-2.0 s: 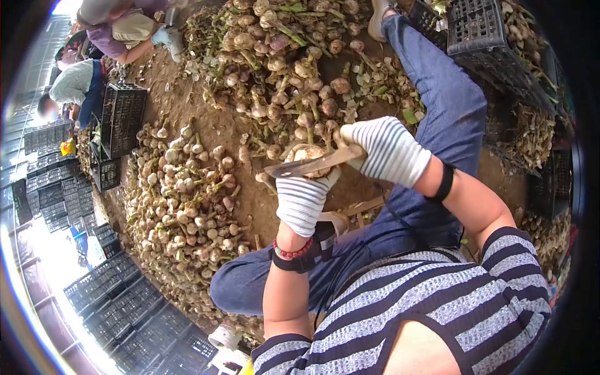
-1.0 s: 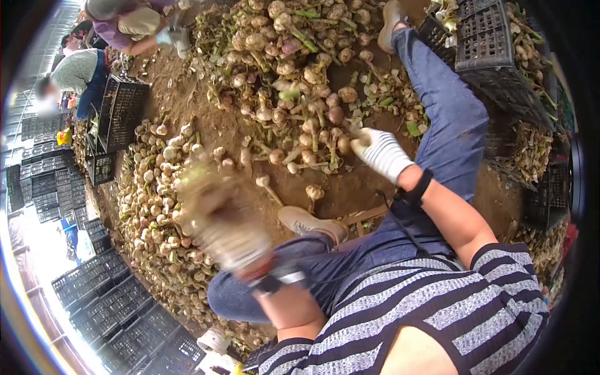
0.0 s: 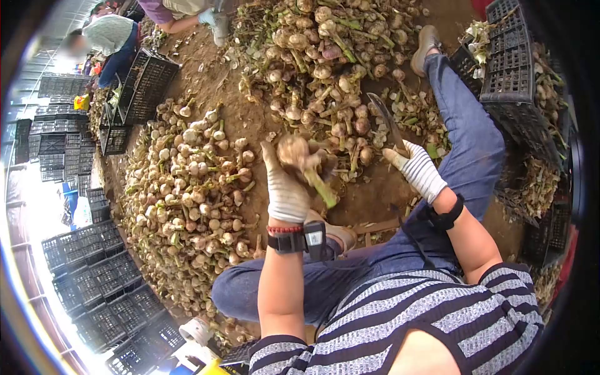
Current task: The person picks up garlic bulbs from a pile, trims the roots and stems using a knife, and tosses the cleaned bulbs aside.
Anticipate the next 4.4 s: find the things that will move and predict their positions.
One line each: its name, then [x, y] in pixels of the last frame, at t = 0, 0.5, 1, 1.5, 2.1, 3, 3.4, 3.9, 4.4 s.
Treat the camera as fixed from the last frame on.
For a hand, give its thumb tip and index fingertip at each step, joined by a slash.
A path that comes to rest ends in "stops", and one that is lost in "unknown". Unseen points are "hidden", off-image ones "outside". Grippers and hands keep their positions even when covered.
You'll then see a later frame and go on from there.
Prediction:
curved knife with wooden handle: [390, 126] [398, 142] [453, 138] [425, 133] [400, 129] [360, 170] [363, 171] [395, 120] [376, 128]
pinkish garlic bulb with green stem: [293, 151] [361, 144] [405, 137] [540, 123] hidden hidden hidden hidden hidden
garlic bulb with long thin stem: [282, 178] [282, 178] [282, 178] [282, 178] [283, 171] [355, 156] [356, 159] [318, 145] [154, 219]
left hand: [263, 144]/[303, 138] [388, 154]/[362, 129] [354, 149]/[372, 139] [295, 191]/[289, 183] [295, 164]/[280, 166] [379, 171]/[372, 159] [374, 173]/[374, 166] [339, 138]/[321, 136] [297, 130]/[293, 123]
right hand: [386, 151]/[386, 151] [388, 182]/[380, 159] [447, 174]/[429, 185] [551, 88]/[542, 78] [392, 153]/[396, 162] [393, 170]/[395, 157] [396, 161]/[399, 153] [396, 143]/[400, 148] [375, 146]/[378, 146]

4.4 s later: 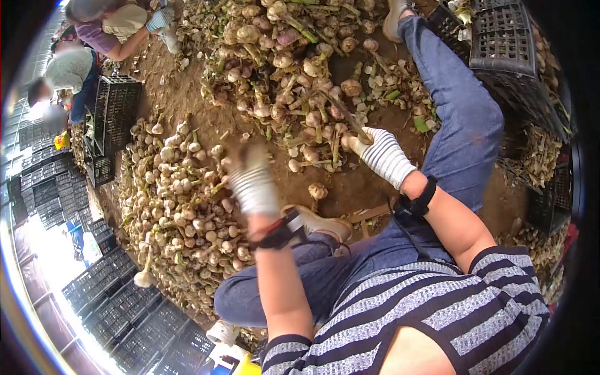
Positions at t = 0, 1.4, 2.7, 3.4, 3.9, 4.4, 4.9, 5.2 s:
curved knife with wooden handle: [350, 119] [341, 182] [332, 197] [337, 161] [356, 149] [344, 122] [358, 119] [367, 128]
large garlic bulb with pale stem: hidden [328, 184] [299, 203] [315, 207] [283, 181] [151, 274] hidden hidden
brownish garlic bulb with green stem: [310, 155] [310, 155] [310, 155] [310, 155] [310, 155] [310, 155] [287, 142] [271, 189]
left hand: [255, 149]/[251, 139] [350, 192]/[341, 184] [335, 215]/[320, 192] [349, 222]/[338, 209] [293, 171]/[285, 171] [248, 170]/[252, 166] [302, 143]/[276, 138] [302, 188]/[283, 170]
right hand: [352, 141]/[356, 137] [373, 170]/[372, 164] [360, 195]/[365, 184] [371, 159]/[373, 154] [353, 164]/[359, 163] [352, 141]/[357, 137] [356, 145]/[361, 143] [369, 156]/[377, 157]

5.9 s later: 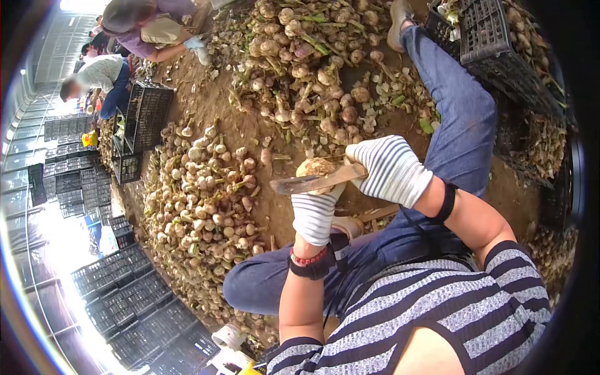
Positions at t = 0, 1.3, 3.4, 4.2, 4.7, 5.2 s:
curved knife with wooden handle: [319, 181] [323, 138] [369, 96] [371, 115] [384, 101] [341, 176]
brownish garlic bulb with green stem: [316, 172] [282, 163] [166, 265] hidden hidden hidden
ridged garlic bulb with thick stem: [330, 188] [330, 188] [330, 188] [344, 197] [326, 140] [335, 157]
left hand: [345, 178]/[333, 167] [300, 151]/[287, 153] [209, 213]/[206, 207] [344, 187]/[331, 180] [342, 151]/[329, 134] [372, 170]/[361, 161]
right hand: [352, 169]/[358, 159] [330, 149]/[335, 143] [377, 120]/[383, 119] [373, 142]/[382, 146] [384, 128]/[390, 134] [378, 170]/[376, 149]

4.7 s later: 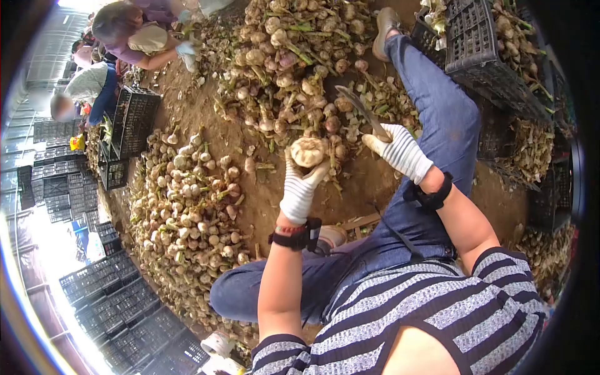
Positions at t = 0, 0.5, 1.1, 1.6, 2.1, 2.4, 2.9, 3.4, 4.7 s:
curved knife with wooden handle: [366, 112] [321, 188] [325, 180] [349, 117] [344, 109] [367, 108] [360, 109] [338, 115] [387, 108]
ridged garlic bulb with thick stem: [307, 152] [318, 174] [321, 177] [267, 163] [151, 235] hidden hidden hidden hidden
small garlic bulb with stem: hidden hidden hidden hidden hidden [327, 151] [291, 129] [324, 170] hidden
left hand: [323, 162]/[311, 145] [352, 181]/[341, 173] [346, 188]/[341, 179] [286, 150]/[274, 149] [237, 173]/[236, 165] [339, 144]/[325, 142] [301, 153]/[299, 142] [344, 169]/[321, 142] [348, 154]/[330, 141]
right hand: [365, 140]/[371, 144] [357, 182]/[355, 161] [354, 162]/[356, 155] [354, 141]/[358, 146] [347, 132]/[355, 139] [364, 132]/[367, 139] [353, 137]/[354, 141] [343, 150]/[335, 145] [380, 131]/[380, 145]

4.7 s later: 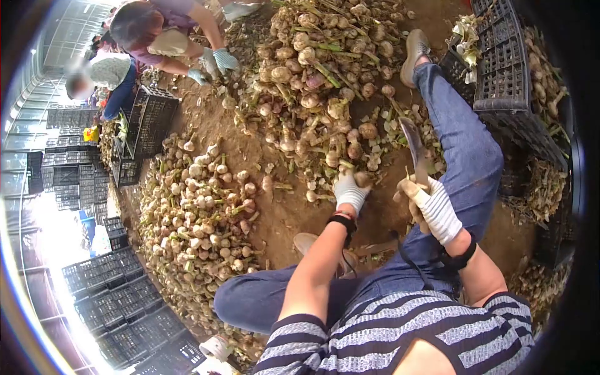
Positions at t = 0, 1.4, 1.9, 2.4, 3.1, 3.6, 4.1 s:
curved knife with wooden handle: [417, 155] [341, 206] [370, 156] [359, 158] [378, 156] [333, 222] [332, 227]
tan garlic bulb with stem: [362, 178] [329, 220] [290, 201] [151, 277] hidden hidden hidden
round pale garlic bulb: hidden hidden hidden hidden [302, 167] [324, 218] [331, 220]
left hand: [369, 185]/[352, 170] [353, 230]/[345, 224] [303, 190]/[294, 190] [211, 215]/[220, 200] [313, 192]/[308, 171] [350, 229]/[341, 213] [360, 237]/[351, 220]
right hand: [408, 180]/[405, 191] [372, 188]/[374, 183] [373, 181]/[377, 179] [362, 178]/[365, 181] [375, 183]/[378, 185] [365, 222]/[370, 211] [366, 218]/[370, 209]

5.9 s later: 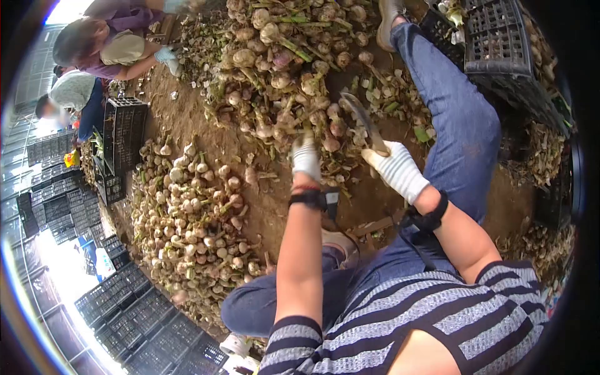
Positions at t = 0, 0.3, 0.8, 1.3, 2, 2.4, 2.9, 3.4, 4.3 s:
curved knife with wooden handle: [367, 125] [365, 121] [369, 157] [324, 219] [360, 143] [364, 160] [390, 118] [385, 134] [337, 215]
garlic bulb with short green stem: hidden [309, 132] [288, 216] [317, 217] [282, 203] [148, 314] hidden hidden hidden
garlic bulb with purplish stem: hidden hidden hidden hidden hidden hidden [323, 135] [258, 201] [331, 212]
left hand: [309, 129]/[299, 133] [321, 130]/[314, 123] [314, 218]/[296, 196] [352, 229]/[341, 211] [295, 195]/[285, 194] [145, 309]/[137, 285] [333, 151]/[326, 130] [233, 204]/[264, 190] [362, 223]/[349, 208]
right hand: [364, 154]/[367, 159] [363, 151]/[366, 154] [371, 170]/[377, 168] [358, 213]/[358, 200] [366, 165]/[373, 169] [362, 167]/[366, 166] [382, 146]/[383, 154] [378, 168]/[383, 177] [369, 200]/[371, 191]

